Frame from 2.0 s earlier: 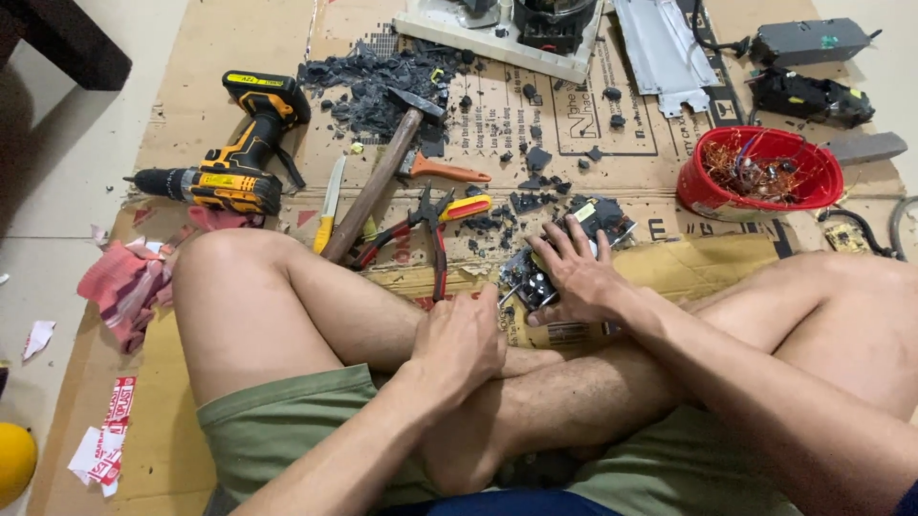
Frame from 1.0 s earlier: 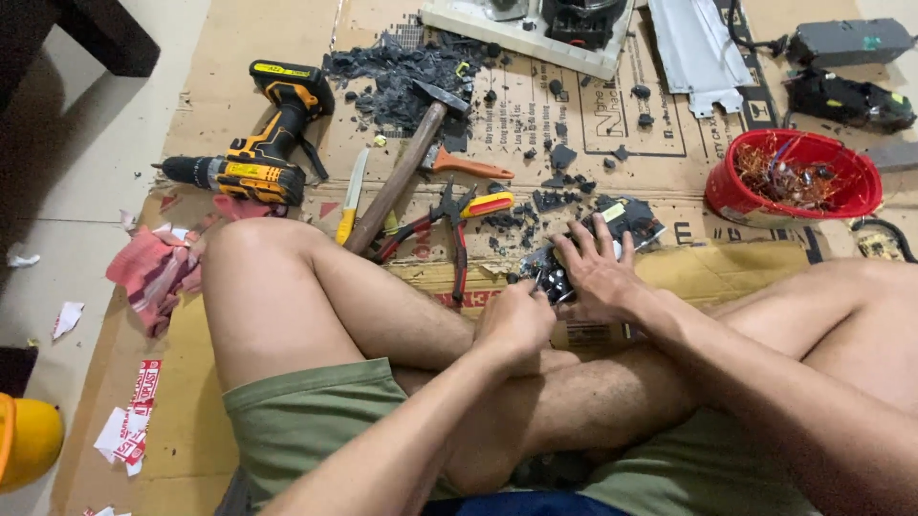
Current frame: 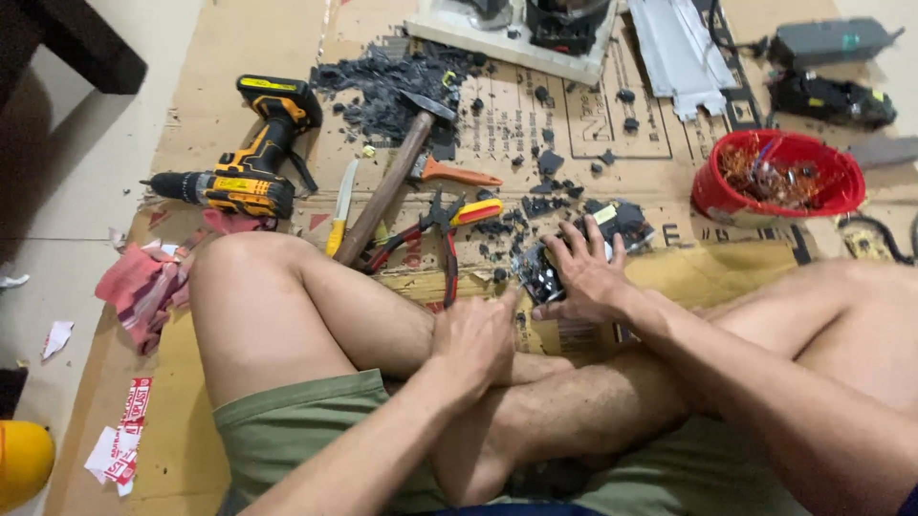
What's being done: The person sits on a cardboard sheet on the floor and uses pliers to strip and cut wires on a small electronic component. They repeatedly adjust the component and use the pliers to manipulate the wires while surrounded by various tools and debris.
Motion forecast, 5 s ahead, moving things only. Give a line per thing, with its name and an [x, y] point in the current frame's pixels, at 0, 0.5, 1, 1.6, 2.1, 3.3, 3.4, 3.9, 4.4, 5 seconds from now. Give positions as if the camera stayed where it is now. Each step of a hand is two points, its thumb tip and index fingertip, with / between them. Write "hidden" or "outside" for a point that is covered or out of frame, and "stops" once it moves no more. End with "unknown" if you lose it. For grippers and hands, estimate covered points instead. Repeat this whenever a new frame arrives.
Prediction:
screwdriver with tan handle: [502, 295] [498, 286] [491, 275] [491, 271] [496, 270] [501, 289] [502, 290] [495, 287] [504, 286] [517, 283]
left hand: [502, 324]/[520, 303] [509, 291]/[518, 282] [501, 265]/[505, 267] [487, 261]/[485, 266] [509, 274]/[497, 282] [504, 300]/[497, 300] [506, 302]/[494, 303] [499, 300]/[491, 295] [528, 301]/[518, 296] [529, 273]/[519, 297]

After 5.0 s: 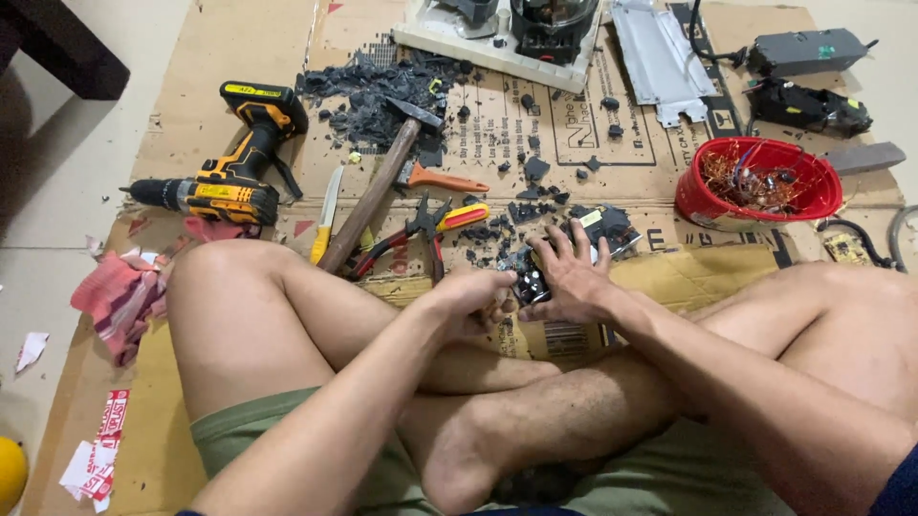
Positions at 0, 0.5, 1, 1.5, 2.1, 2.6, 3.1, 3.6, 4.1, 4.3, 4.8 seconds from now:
black electronic module: [569, 258] [586, 250] [583, 245] [566, 258] [570, 258] stops
screwdriver with tan handle: [505, 291] [459, 264] [416, 239] [373, 215] [359, 222] [351, 230] stops
red and black pliers: [416, 236] [416, 236] [416, 236] [416, 236] [423, 235] [429, 239] [465, 263] [466, 273] [469, 270] [466, 264] [465, 255]
left hand: [517, 280]/[507, 305] [578, 262]/[576, 261] [592, 299]/[575, 247] [396, 246]/[374, 222] [441, 276]/[394, 233] [418, 250]/[424, 237] [455, 263]/[450, 252] [462, 269]/[452, 270] [474, 277]/[461, 269] [467, 268]/[457, 257] [453, 263]/[455, 245]
right hand: [524, 320]/[531, 245] [552, 312]/[540, 242] [554, 299]/[532, 245] [521, 325]/[531, 244] stops

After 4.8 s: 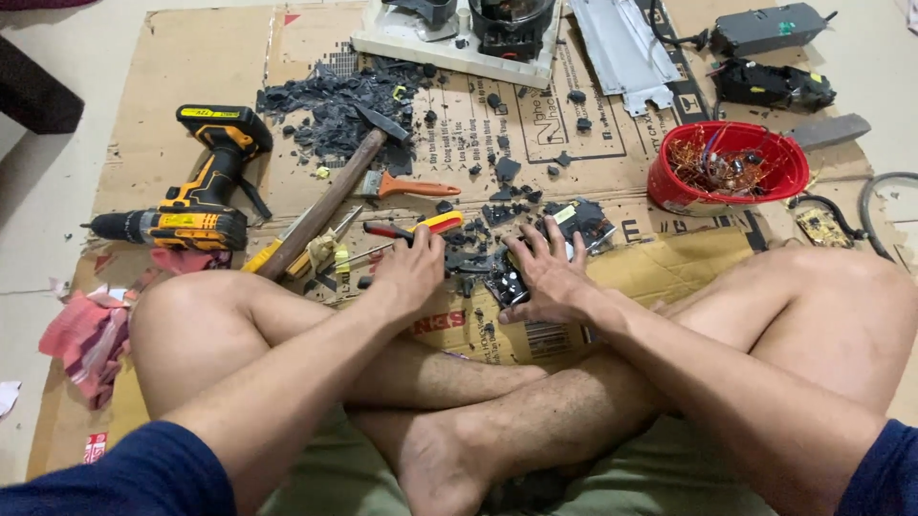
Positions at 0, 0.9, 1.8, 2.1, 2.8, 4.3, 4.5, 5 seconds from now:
red and black pliers: [440, 261] [443, 277] [456, 277] [460, 277] [429, 256] [458, 278] stops
left hand: [429, 270]/[430, 251] [452, 291]/[445, 295] [470, 303]/[456, 309] [461, 305]/[453, 311] [425, 269]/[415, 257] [456, 308]/[443, 287] [447, 308]/[440, 286] [431, 287]/[433, 278]

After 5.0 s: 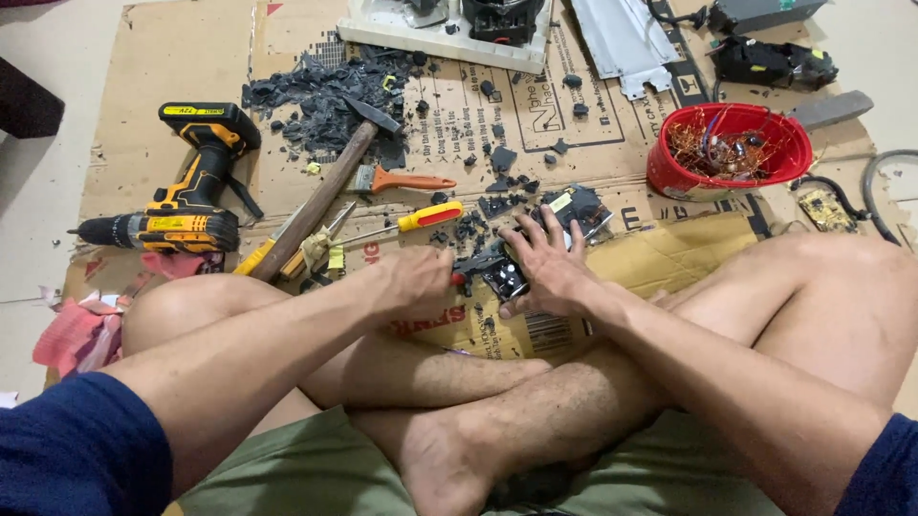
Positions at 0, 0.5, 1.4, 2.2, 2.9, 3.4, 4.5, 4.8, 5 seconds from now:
black electronic module: [544, 244] [541, 242] [539, 240] [539, 241] [529, 240] [525, 241] [526, 213] [518, 275] [522, 278]
screwdriver with tan handle: [317, 242] [317, 242] [317, 242] [317, 242] [317, 242] [317, 242] [366, 253] [383, 256] [430, 292]
red and black pliers: [456, 274] [468, 314] [461, 308] [436, 277] [383, 295] [378, 298] [351, 253] stops
left hand: [428, 284]/[430, 275] [495, 307]/[486, 311] [491, 300]/[474, 308] [426, 285]/[413, 258] [403, 300]/[395, 285] [407, 301]/[398, 282] [321, 248]/[310, 252] [384, 269]/[382, 283] [448, 298]/[443, 318]
right hand: [504, 314]/[505, 236] [508, 309]/[507, 233] [489, 309]/[496, 231] [484, 304]/[492, 233] [479, 283]/[482, 253] [530, 276]/[490, 216] [515, 248]/[503, 194] [482, 301]/[507, 251] [486, 298]/[507, 254]

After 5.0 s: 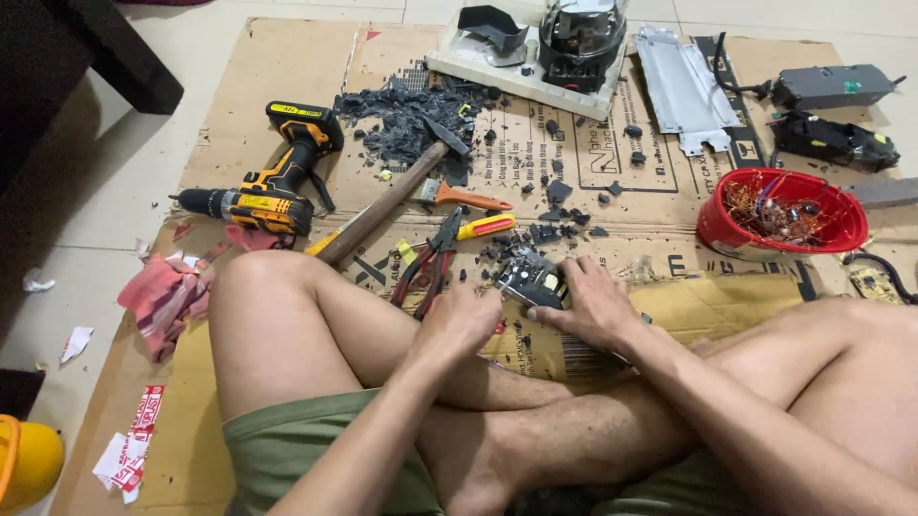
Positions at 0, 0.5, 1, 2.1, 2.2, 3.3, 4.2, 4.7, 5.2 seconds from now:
screwdriver with tan handle: [483, 297] [467, 284] [470, 285] hidden hidden hidden hidden [485, 272] [483, 273]
left hand: [505, 301]/[493, 322] [473, 286]/[486, 283] [475, 282]/[484, 283] [531, 294]/[519, 304] [520, 287]/[506, 297] [500, 270]/[490, 290] [510, 276]/[495, 278] [483, 245]/[470, 260] [506, 269]/[498, 286]
right hand: [531, 313]/[556, 277] [541, 333]/[547, 282] [542, 334]/[547, 289] [536, 335]/[547, 285] [539, 334]/[549, 287] [533, 325]/[542, 277] stops

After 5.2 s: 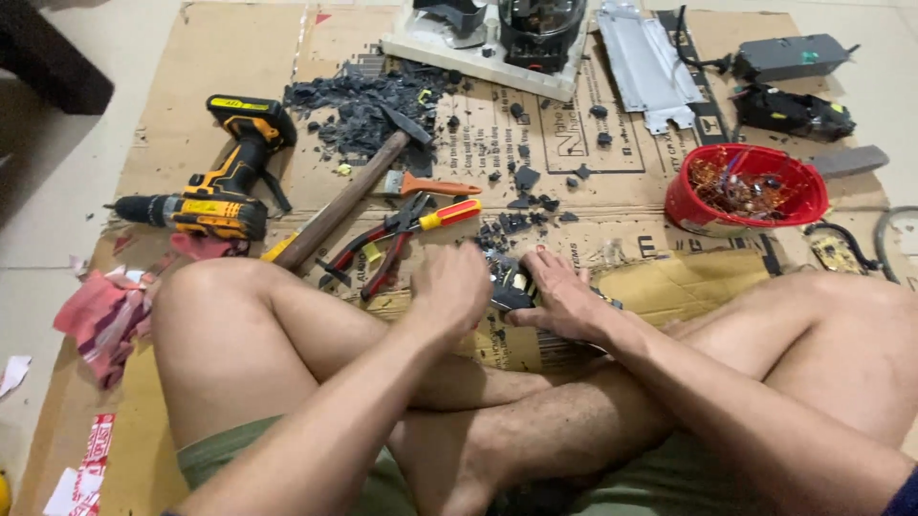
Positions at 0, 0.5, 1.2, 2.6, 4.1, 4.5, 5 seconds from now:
screwdriver with tan handle: [458, 267] [456, 269] [449, 265] [462, 211] [458, 227] stops
red and black pliers: [387, 238] [387, 238] [387, 238] [393, 271] [486, 286] [474, 277] [385, 222]
left hand: [478, 265]/[471, 283] [460, 256]/[445, 273] [436, 240]/[415, 234] [403, 280]/[396, 274] [474, 304]/[468, 312] [464, 300]/[463, 299] [400, 246]/[383, 216]
right hand: [510, 324]/[523, 272] [510, 323]/[524, 275] [491, 302]/[524, 275] [487, 229]/[492, 222] [530, 265]/[530, 229] [587, 240]/[586, 229] [618, 205]/[656, 192]

